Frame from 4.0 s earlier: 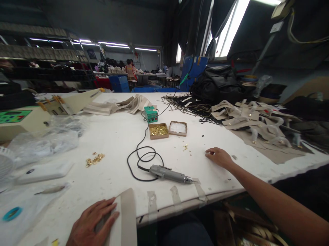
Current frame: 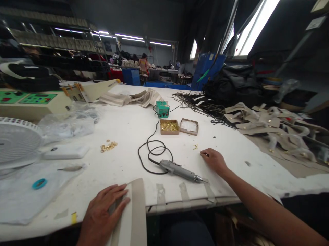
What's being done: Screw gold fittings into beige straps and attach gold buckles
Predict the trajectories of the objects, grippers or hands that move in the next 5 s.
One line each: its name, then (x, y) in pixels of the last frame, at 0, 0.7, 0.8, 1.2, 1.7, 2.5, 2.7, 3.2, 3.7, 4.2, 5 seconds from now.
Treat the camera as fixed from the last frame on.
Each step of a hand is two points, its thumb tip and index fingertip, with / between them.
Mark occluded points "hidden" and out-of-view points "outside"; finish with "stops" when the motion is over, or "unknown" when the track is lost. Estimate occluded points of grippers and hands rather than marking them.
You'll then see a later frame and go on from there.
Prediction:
beige striped strap: (132, 216) (131, 221) (131, 221) (128, 244) outside outside outside outside outside stops
grey electric screwdriver: (180, 172) (180, 172) (180, 172) (180, 172) (180, 172) (180, 172) (180, 172) (180, 172) (180, 172) (180, 172) (129, 168)
left hand: (128, 200)/(127, 191) (128, 200)/(128, 191) (128, 199)/(128, 191) (126, 201)/(128, 194) (128, 207)/(127, 199) stops
right hand: (203, 153)/(200, 154) (203, 156)/(200, 155) (202, 156)/(201, 155) (202, 155)/(201, 157) (163, 178)/(167, 179) (123, 204)/(129, 205) (123, 204)/(131, 206) (124, 202)/(132, 200) (125, 204)/(130, 203) (145, 185)/(149, 178) (115, 178)/(126, 179)

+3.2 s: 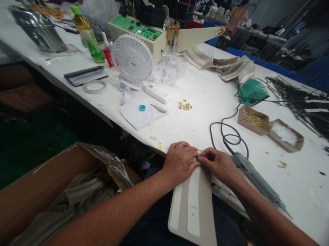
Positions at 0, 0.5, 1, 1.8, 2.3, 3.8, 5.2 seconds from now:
beige striped strap: (194, 194) (194, 193) (195, 193) (195, 194) (195, 196) (194, 197) (204, 196)
grey electric screwdriver: (256, 178) (256, 178) (256, 178) (277, 142) (251, 137) (245, 140) (238, 159)
left hand: (200, 164)/(200, 157) (199, 163)/(200, 156) (199, 163)/(200, 158) (199, 162)/(200, 157) (201, 163)/(200, 157) (201, 161)/(199, 158) (199, 163)/(198, 150)
right hand: (198, 157)/(202, 159) (198, 159)/(202, 161) (229, 160)/(226, 155) (247, 141)/(243, 147) (216, 138)/(216, 144) (207, 142)/(213, 148) (239, 163)/(237, 152)

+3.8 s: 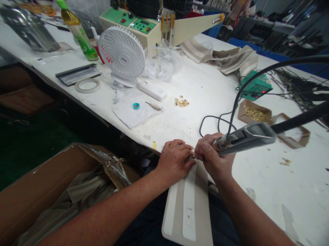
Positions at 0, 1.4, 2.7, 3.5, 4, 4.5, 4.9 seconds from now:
beige striped strap: (189, 198) (200, 197) (161, 179) (162, 181) (163, 183) (199, 212) (213, 226)
grey electric screwdriver: (242, 139) (233, 156) (234, 158) stops
small gold buckle fitting: hidden hidden hidden hidden (186, 179) (211, 221) (226, 244)
left hand: (196, 161)/(195, 158) (194, 163)/(194, 149) (156, 189)/(162, 177) unknown
right hand: (200, 142)/(207, 148) (237, 162)/(236, 151) (182, 131)/(180, 129) (176, 107)/(175, 108) (189, 181)/(188, 178) (216, 228)/(212, 225) outside

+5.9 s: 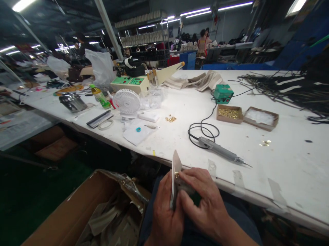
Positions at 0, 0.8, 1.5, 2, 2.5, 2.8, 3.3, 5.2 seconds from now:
beige striped strap: (175, 178) (190, 196) (189, 190) (189, 186) (191, 175) (191, 172) (191, 169) hidden
small gold screw: hidden (188, 220) (189, 209) (190, 204) hidden hidden hidden hidden
left hand: (178, 192)/(177, 174) (188, 167)/(179, 152) (187, 161)/(183, 150) (185, 159)/(186, 146) (190, 157)/(190, 155) (190, 157)/(189, 155) (190, 158)/(189, 154) (192, 171)/(191, 162)
right hand: (183, 188)/(176, 177) (194, 160)/(191, 171) (192, 159)/(194, 162) (193, 158)/(194, 160) (205, 148)/(203, 144) (271, 145)/(268, 148) (273, 145)/(270, 146) unknown

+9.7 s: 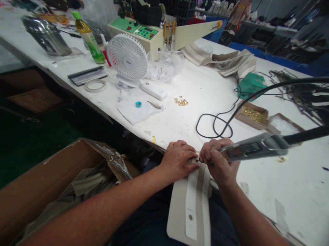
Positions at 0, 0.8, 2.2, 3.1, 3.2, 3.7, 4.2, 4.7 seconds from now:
beige striped strap: (191, 199) (191, 198) (188, 197) (191, 196) (190, 196) (189, 197) (190, 197) (188, 192)
grey electric screwdriver: (251, 148) (261, 160) (255, 143) (250, 142) (252, 142) (257, 148) (264, 145) (225, 151)
left hand: (198, 166)/(198, 160) (199, 166)/(200, 158) (198, 166)/(199, 157) (199, 164)/(199, 158) (199, 165)/(199, 158) (197, 165)/(199, 159) (199, 166)/(200, 158) (196, 165)/(196, 148)
right hand: (210, 151)/(215, 154) (222, 151)/(226, 158) (218, 144)/(222, 150) (212, 143)/(218, 149) (215, 143)/(220, 150) (213, 146)/(218, 151) (221, 144)/(221, 149) (222, 151)/(223, 143)

